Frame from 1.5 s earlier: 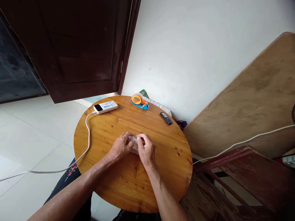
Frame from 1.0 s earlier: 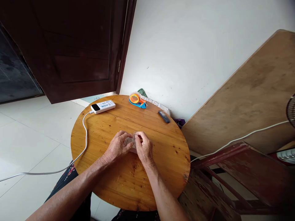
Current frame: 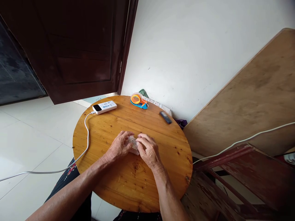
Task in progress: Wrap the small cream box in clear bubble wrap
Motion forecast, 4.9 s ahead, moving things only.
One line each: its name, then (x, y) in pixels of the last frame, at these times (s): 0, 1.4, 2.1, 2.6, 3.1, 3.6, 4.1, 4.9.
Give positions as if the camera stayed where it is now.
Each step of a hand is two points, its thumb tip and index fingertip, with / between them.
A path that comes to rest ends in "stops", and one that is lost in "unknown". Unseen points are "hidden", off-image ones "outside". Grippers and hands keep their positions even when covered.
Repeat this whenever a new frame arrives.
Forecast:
right hand: (139, 142)/(135, 142) (145, 140)/(140, 141) (141, 142)/(135, 141) (141, 142)/(136, 143) (144, 140)/(141, 139) (138, 146)/(136, 134) (138, 145)/(136, 135) (140, 140)/(138, 141)

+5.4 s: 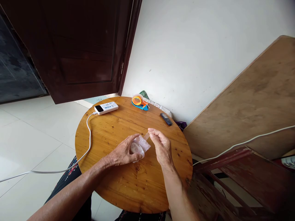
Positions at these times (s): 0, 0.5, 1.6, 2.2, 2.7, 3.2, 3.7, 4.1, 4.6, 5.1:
clear bubble wrap sheet: (140, 147) (144, 146) (142, 145) (142, 144) (141, 144) (138, 147) (136, 159) stops
small cream box: hidden hidden (137, 153) (139, 152) (139, 152) (139, 152) (139, 152) (139, 152) (150, 151) (168, 155)
left hand: (139, 155)/(139, 135) (141, 150)/(141, 139) (136, 147)/(134, 147) (123, 137)/(124, 139) (133, 143)/(135, 136) (135, 142)/(136, 142) (130, 150)/(134, 148) (129, 156)/(139, 135) (132, 161)/(141, 142) (139, 166)/(142, 150)
right hand: (151, 133)/(149, 134) (158, 123)/(157, 123) (151, 140)/(151, 145) (156, 143)/(155, 147) (155, 142)/(154, 142) (146, 164)/(145, 173) (150, 165)/(148, 158) (152, 155)/(149, 149) (149, 154)/(150, 144) (164, 154)/(165, 146)

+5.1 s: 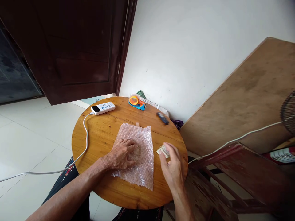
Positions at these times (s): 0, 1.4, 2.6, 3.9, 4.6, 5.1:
clear bubble wrap sheet: (135, 156) (134, 154) (133, 154) (131, 143) (134, 140) (135, 139)
small cream box: (163, 152) (161, 151) (135, 147) stops
left hand: (136, 164)/(139, 148) (127, 153)/(133, 142) (126, 143)/(132, 139) (132, 140)/(131, 137) (130, 143)/(130, 143) (131, 144)/(133, 142)
right hand: (160, 151)/(161, 144) (155, 145)/(157, 137) (138, 153)/(136, 139) (143, 157)/(138, 159) (141, 139)/(142, 145) (138, 139)/(139, 144)

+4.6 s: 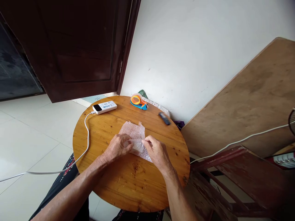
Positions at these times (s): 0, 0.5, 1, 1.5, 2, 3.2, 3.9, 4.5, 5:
clear bubble wrap sheet: (136, 141) (136, 140) (139, 145) (139, 146) (138, 144) (138, 141) (142, 141) (143, 143) (145, 148)
left hand: (132, 144)/(132, 144) (133, 145)/(134, 143) (134, 146)/(133, 146) (134, 146)/(132, 146) (134, 145)/(132, 146) (120, 141)/(119, 143) (135, 143)/(133, 145) (133, 150)/(140, 149) (135, 154)/(142, 153)
right hand: (144, 140)/(144, 146) (140, 140)/(141, 145) (141, 142)/(143, 148) (145, 148)/(144, 145) (143, 147)/(139, 146) (136, 153)/(132, 150) (137, 153)/(135, 151) (142, 155)/(138, 156) (157, 158)/(160, 150)

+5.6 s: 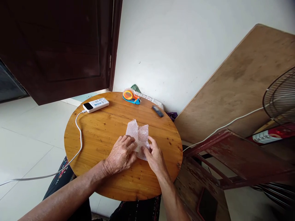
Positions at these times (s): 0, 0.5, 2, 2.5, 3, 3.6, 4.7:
clear bubble wrap sheet: (139, 139) (137, 139) (134, 135) (134, 138) stops
left hand: (134, 151)/(138, 148) (133, 150)/(138, 149) (135, 145)/(134, 146) (133, 147)/(133, 141) (133, 147)/(135, 142) (132, 148)/(134, 140) (132, 148)/(141, 141)
right hand: (143, 146)/(146, 136) (141, 142)/(143, 134) (138, 151)/(135, 135) (146, 138)/(138, 132) (141, 134)/(136, 136) (141, 136)/(133, 132) (136, 135)/(134, 135)

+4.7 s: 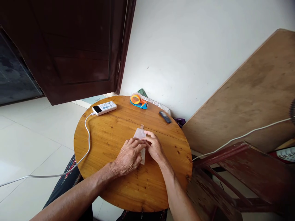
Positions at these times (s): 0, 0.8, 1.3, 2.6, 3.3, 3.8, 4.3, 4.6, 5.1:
clear bubble wrap sheet: (141, 144) (141, 143) (142, 142) (139, 154) (139, 155) (138, 153) stops
left hand: (138, 154)/(147, 148) (139, 154)/(146, 149) (138, 153)/(144, 148) (138, 161)/(143, 147) (140, 158)/(141, 150) (139, 152)/(137, 151) unknown
right hand: (143, 141)/(140, 141) (142, 131)/(142, 131) (144, 130)/(146, 131) (143, 160)/(141, 160) (145, 154)/(143, 153) (139, 159)/(140, 150) (143, 151)/(142, 148) (143, 145)/(143, 150) (144, 142)/(144, 148)

